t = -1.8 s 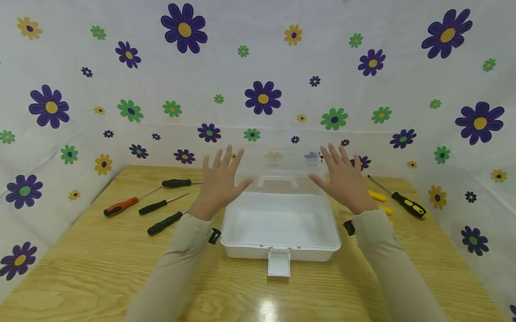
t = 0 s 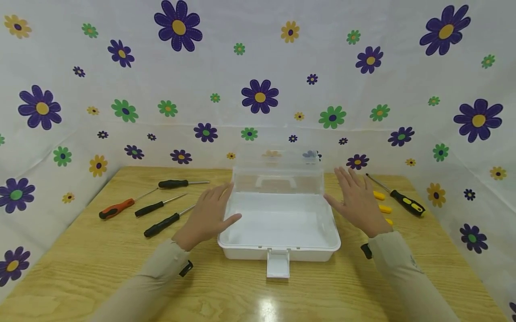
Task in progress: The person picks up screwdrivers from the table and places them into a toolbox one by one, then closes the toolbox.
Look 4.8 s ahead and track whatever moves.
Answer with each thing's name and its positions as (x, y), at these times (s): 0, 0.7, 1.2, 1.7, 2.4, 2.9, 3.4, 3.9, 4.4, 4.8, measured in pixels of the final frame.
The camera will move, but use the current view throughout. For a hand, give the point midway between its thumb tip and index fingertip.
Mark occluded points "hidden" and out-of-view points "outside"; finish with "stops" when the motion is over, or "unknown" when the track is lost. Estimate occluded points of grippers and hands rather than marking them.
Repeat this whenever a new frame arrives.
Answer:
yellow screwdriver with black collar: (389, 222) (389, 222) (389, 222) (389, 222) (389, 222) (389, 222) (389, 222) (389, 222) (389, 222) (370, 210)
left hand: (231, 197) (227, 206) (226, 214) (226, 216) (225, 220) stops
right hand: (318, 181) (327, 182) (341, 183) (355, 184) (363, 190) (362, 192) (360, 200) (360, 206) (360, 212) (360, 214)

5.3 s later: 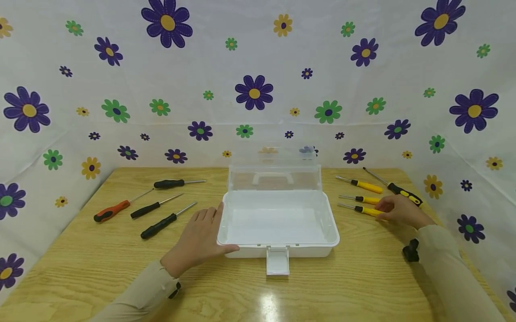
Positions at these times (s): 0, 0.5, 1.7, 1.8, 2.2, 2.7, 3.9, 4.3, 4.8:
yellow screwdriver with black collar: (366, 210) (366, 210) (367, 210) (367, 210) (367, 209) (369, 207) (374, 201) (374, 195) (373, 188)
right hand: (359, 211) (360, 212) (363, 213) (362, 213) (363, 211) (364, 209) (370, 204) (370, 199) (369, 193)

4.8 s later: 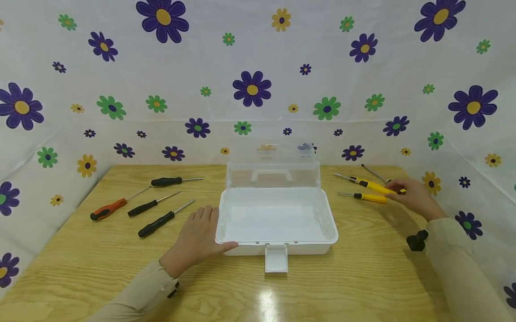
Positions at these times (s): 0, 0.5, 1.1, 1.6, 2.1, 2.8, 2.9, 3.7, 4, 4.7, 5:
yellow screwdriver with black collar: (372, 185) (368, 174) (354, 163) (337, 162) (321, 166) (300, 178) (298, 180) (298, 182) (296, 184) (288, 188) (287, 189)
right hand: (368, 190) (366, 179) (352, 167) (338, 166) (323, 169) (303, 178) (301, 180) (300, 181) (298, 183) (291, 186) (289, 187)

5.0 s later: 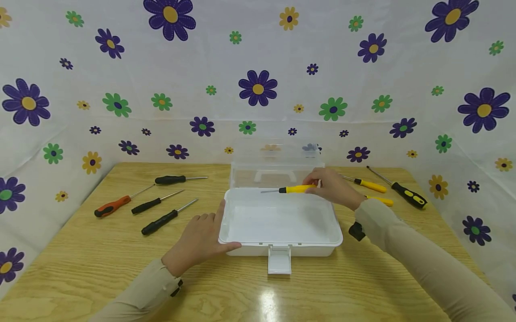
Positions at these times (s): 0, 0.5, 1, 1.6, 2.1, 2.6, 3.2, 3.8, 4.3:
right hand: (294, 188) (292, 190) (291, 192) (292, 191) (294, 187) (317, 173) (339, 173) (351, 179) (358, 182)

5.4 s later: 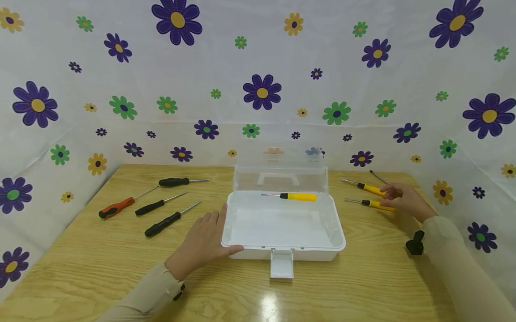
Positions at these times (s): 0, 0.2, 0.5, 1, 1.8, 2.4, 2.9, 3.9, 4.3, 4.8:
yellow screwdriver with black collar: (373, 204) (373, 204) (374, 203) (374, 203) (374, 202) (375, 202) (375, 199) (376, 181) (373, 174) (363, 169)
right hand: (363, 194) (364, 195) (364, 197) (364, 198) (365, 203) (366, 204) (366, 201) (368, 185) (366, 178) (357, 172)

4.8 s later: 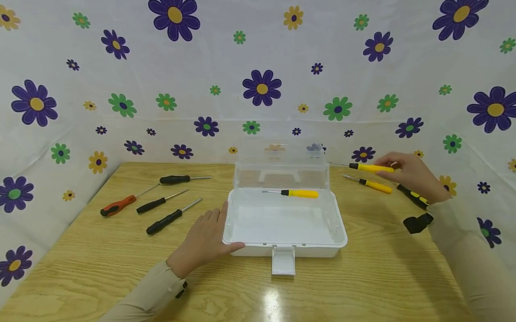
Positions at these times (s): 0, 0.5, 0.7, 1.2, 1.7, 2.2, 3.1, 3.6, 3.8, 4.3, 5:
yellow screwdriver with black collar: (364, 166) (338, 167) (323, 170) (304, 177) (299, 178) (297, 180) (293, 183) stops
right hand: (358, 169) (335, 169) (323, 171) (304, 176) (297, 177) (295, 180) (298, 183) (298, 184) (299, 183) (301, 182) (309, 175)

